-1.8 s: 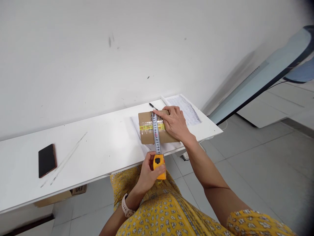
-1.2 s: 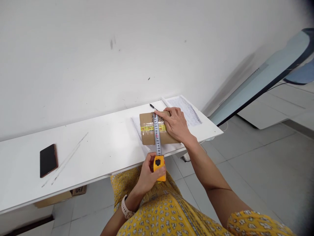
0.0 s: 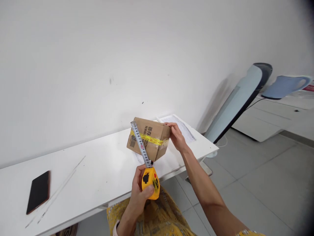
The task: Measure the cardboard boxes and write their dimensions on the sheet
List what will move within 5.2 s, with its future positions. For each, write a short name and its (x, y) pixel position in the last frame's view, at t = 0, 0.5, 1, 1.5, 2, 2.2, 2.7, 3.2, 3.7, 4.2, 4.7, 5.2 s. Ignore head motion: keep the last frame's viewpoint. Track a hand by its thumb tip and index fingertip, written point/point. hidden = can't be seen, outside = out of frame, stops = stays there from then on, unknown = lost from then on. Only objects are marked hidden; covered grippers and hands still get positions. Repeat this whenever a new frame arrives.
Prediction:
small cardboard box: (149, 138) (136, 148) (143, 151) (144, 149) (147, 148) (148, 148) (148, 148) (149, 146) (164, 149) (128, 151) (111, 159) (111, 159)
yellow tape measure: (151, 183) (149, 185) (150, 199) (153, 191) (157, 187) (158, 187) (159, 188) (148, 192) (146, 182) (119, 185) (97, 211) (142, 208)
left hand: (152, 185)/(149, 169) (152, 183)/(148, 173) (150, 196)/(149, 184) (156, 190)/(152, 178) (161, 186)/(157, 176) (162, 187)/(157, 177) (164, 188)/(159, 177) (151, 192)/(147, 176) (147, 179)/(145, 171) (115, 181)/(115, 177) (105, 212)/(97, 195) (150, 224)/(142, 189)
right hand: (171, 128)/(166, 128) (138, 133)/(135, 129) (146, 138)/(140, 133) (147, 132)/(141, 132) (147, 131)/(145, 132) (147, 131)/(145, 132) (148, 132)/(147, 134) (147, 130)/(147, 131) (182, 136)/(175, 135) (143, 154)/(139, 144) (133, 153)/(130, 142) (160, 169)/(157, 168)

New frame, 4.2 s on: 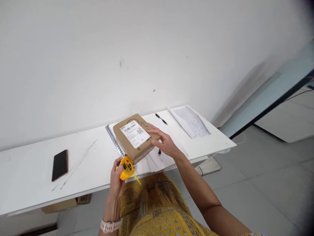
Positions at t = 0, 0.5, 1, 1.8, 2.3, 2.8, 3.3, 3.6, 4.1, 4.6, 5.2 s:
small cardboard box: (135, 138) (119, 144) stops
yellow tape measure: (126, 168) (107, 187) (147, 190) (116, 137) (113, 138) stops
red and black pen: (160, 151) (160, 151) (160, 151) (162, 141) (168, 142) (154, 150) (159, 154) (158, 153) (154, 154) stops
left hand: (123, 164)/(123, 160) (114, 189)/(106, 174) (154, 204)/(148, 173) (123, 139)/(121, 131) (158, 171)/(158, 165) (157, 170)/(157, 167) stops
right hand: (151, 141)/(147, 132) (141, 140)/(138, 129) (167, 158)/(164, 157) (162, 147)/(161, 143) (172, 148)/(171, 143) (153, 150)/(152, 149) (155, 152)/(155, 155) (152, 156)/(156, 159) stops

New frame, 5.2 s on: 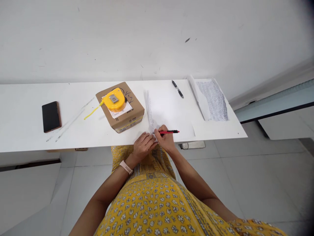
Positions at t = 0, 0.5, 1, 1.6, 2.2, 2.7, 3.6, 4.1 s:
red and black pen: (167, 132) (167, 132) (167, 132) (167, 132) (168, 132) (169, 131) (169, 131) (178, 128)
right hand: (155, 130)/(159, 134) (155, 130)/(159, 135) (156, 130)/(159, 134) (156, 130)/(160, 134) (156, 130)/(161, 134) (157, 129)/(161, 134) (157, 129)/(161, 134) (169, 122)/(169, 122)

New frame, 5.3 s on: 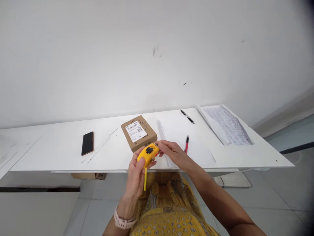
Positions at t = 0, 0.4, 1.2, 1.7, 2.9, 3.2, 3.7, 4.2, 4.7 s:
yellow tape measure: (148, 154) (139, 164) (112, 147) (118, 144) (146, 147) (149, 160) (154, 162) stops
left hand: (143, 156)/(146, 148) (134, 162)/(142, 158) (108, 143)/(113, 145) (114, 140)/(120, 141) (143, 145)/(147, 142) (148, 156)/(152, 153) (153, 158)/(153, 155) stops
right hand: (157, 143)/(151, 148) (159, 133)/(162, 140) (147, 129)/(151, 133) (149, 130)/(151, 132) (135, 116)/(138, 120) unknown

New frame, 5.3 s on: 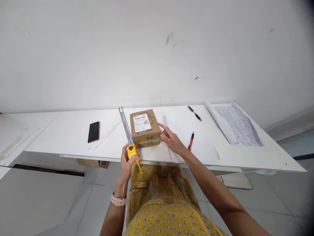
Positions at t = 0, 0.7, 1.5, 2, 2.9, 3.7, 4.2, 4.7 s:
small cardboard box: (146, 128) (151, 130) (151, 130) (151, 131) (142, 122) stops
yellow tape measure: (132, 153) (153, 170) (158, 172) (159, 171) (151, 179) (172, 159) (164, 141) (159, 139)
red and black pen: (191, 142) (191, 142) (191, 142) (191, 142) (191, 142) (191, 142) (197, 140) (210, 137)
left hand: (135, 155)/(129, 145) (156, 178)/(151, 157) (162, 178)/(156, 160) (165, 178)/(157, 159) (156, 189)/(147, 165) (176, 168)/(166, 142) (164, 146)/(166, 136) (186, 160)/(188, 152)
right hand: (161, 134)/(159, 124) (160, 119)/(158, 113) (161, 118)/(149, 113) (160, 119)/(149, 113) (155, 132)/(148, 128) (188, 139)/(185, 140) (195, 139)/(190, 136) (200, 137)/(203, 136)

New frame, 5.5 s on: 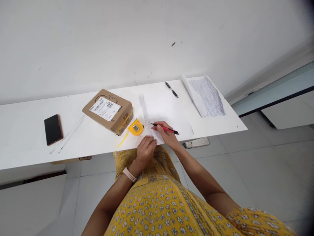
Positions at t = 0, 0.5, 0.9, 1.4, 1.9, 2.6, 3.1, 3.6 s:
right hand: (157, 126)/(155, 124) (156, 130)/(156, 131) (154, 133)/(158, 136) stops

